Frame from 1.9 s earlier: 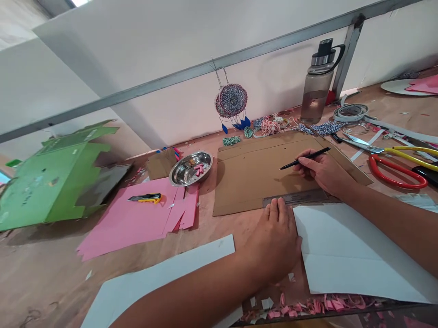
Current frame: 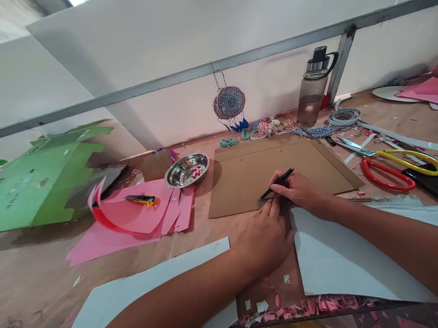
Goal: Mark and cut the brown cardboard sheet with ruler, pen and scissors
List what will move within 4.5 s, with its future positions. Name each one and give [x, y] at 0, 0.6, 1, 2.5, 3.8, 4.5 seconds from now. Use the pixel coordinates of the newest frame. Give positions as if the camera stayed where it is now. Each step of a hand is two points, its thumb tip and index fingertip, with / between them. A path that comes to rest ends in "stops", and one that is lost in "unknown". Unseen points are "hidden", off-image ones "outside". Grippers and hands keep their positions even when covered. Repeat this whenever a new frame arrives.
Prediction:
black pen: [277, 183] [288, 179] [297, 178] [338, 173] [373, 152] [367, 153]
metal ruler: [290, 201] [292, 200] [294, 199] [305, 199] [329, 191] [346, 190]
left hand: [294, 231]/[285, 203] [293, 231]/[285, 203] [292, 231]/[285, 207] [291, 228]/[287, 207] [308, 201]/[311, 204] [357, 225]/[337, 197]
right hand: [271, 188]/[273, 191] [281, 186]/[284, 187] [291, 183]/[294, 185] [328, 179]/[332, 181] [366, 150]/[365, 152] [358, 151]/[356, 155]

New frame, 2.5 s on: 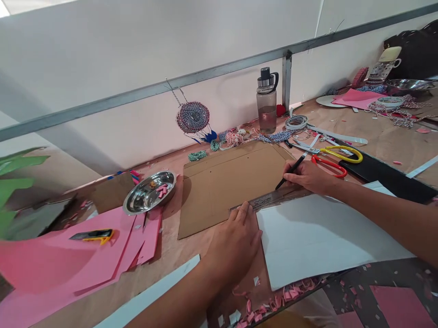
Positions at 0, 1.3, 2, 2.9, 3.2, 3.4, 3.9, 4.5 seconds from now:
black pen: [290, 172] [311, 151] [307, 152] [307, 152] [307, 152] [303, 158] [295, 167] [343, 132]
metal ruler: [268, 200] [288, 188] [301, 185] [301, 184] [301, 184] [300, 184] [300, 185] [304, 184]
left hand: [258, 230]/[255, 211] [271, 201]/[275, 203] [312, 213]/[296, 192] [314, 211]/[296, 189] [315, 212]/[295, 190] [315, 212]/[295, 189] [315, 212]/[297, 191] [310, 211]/[295, 190]
right hand: [283, 178]/[287, 180] [304, 150]/[307, 151] [300, 151]/[301, 154] [300, 152]/[302, 153] [300, 153]/[301, 155] [296, 160]/[298, 161] [288, 169]/[291, 170] [331, 130]/[337, 133]

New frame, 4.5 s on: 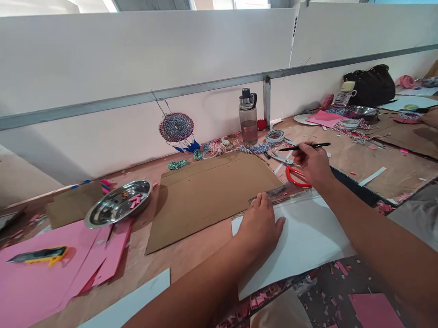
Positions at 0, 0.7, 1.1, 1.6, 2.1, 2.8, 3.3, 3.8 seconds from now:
black pen: [305, 147] [279, 168] [278, 168] [266, 179] [267, 178] [267, 179] [263, 182] [262, 182]
right hand: [295, 145]/[301, 147] [271, 167]/[275, 171] [272, 167]/[275, 169] [259, 182]/[263, 183] [261, 180]/[265, 181] [260, 181]/[264, 182] [256, 185]/[260, 185] [256, 186]/[259, 185]

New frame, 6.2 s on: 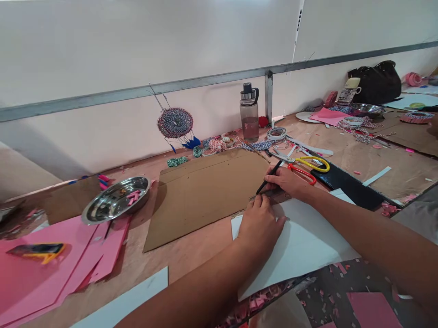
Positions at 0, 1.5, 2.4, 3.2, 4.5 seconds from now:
black pen: [269, 178] [272, 175] [281, 171] [291, 166] hidden
left hand: [285, 218]/[270, 201] [281, 216]/[270, 204] [280, 216]/[269, 202] [280, 215]/[269, 203] [260, 206]/[260, 200]
right hand: [263, 180]/[267, 180] [267, 178]/[269, 178] [275, 174]/[277, 174] [286, 169]/[289, 169] unknown

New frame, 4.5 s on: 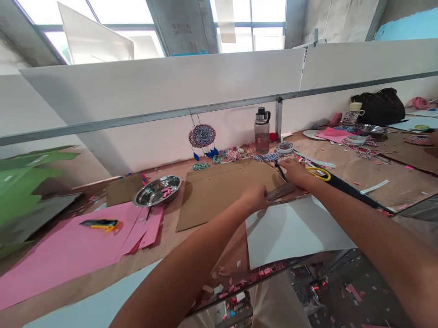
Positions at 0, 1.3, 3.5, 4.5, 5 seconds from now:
brown cardboard sheet: [229, 189] [230, 191] [241, 189] [166, 131] [111, 137]
metal ruler: [280, 191] [299, 158] hidden hidden [297, 169]
red and yellow scissors: [314, 172] [314, 172] hidden [304, 177] [238, 182]
left hand: [266, 204]/[266, 200] [193, 197]/[192, 201] [200, 196]/[200, 198] [152, 188]/[151, 183] [151, 180]/[145, 179]

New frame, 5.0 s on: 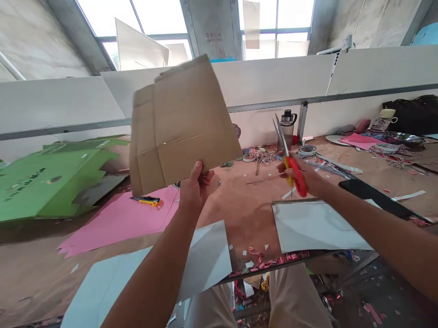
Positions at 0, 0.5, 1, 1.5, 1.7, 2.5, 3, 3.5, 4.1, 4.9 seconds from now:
brown cardboard sheet: [180, 126] [134, 123] [129, 129] [143, 137] [151, 139] [152, 137] [151, 139] [154, 140] [159, 148] [156, 151]
red and yellow scissors: [289, 163] [267, 174] [246, 184] [244, 182] [245, 182] [245, 181] [245, 180] [246, 180] [247, 183] [244, 184]
left hand: [200, 163]/[197, 162] [198, 167]/[193, 164] [198, 168]/[193, 168] [205, 170]/[203, 171] [206, 169]/[204, 169] [211, 172]/[210, 173] [211, 172]/[211, 174] [212, 172]/[210, 171] [205, 170]/[202, 168] [209, 171]/[200, 164]

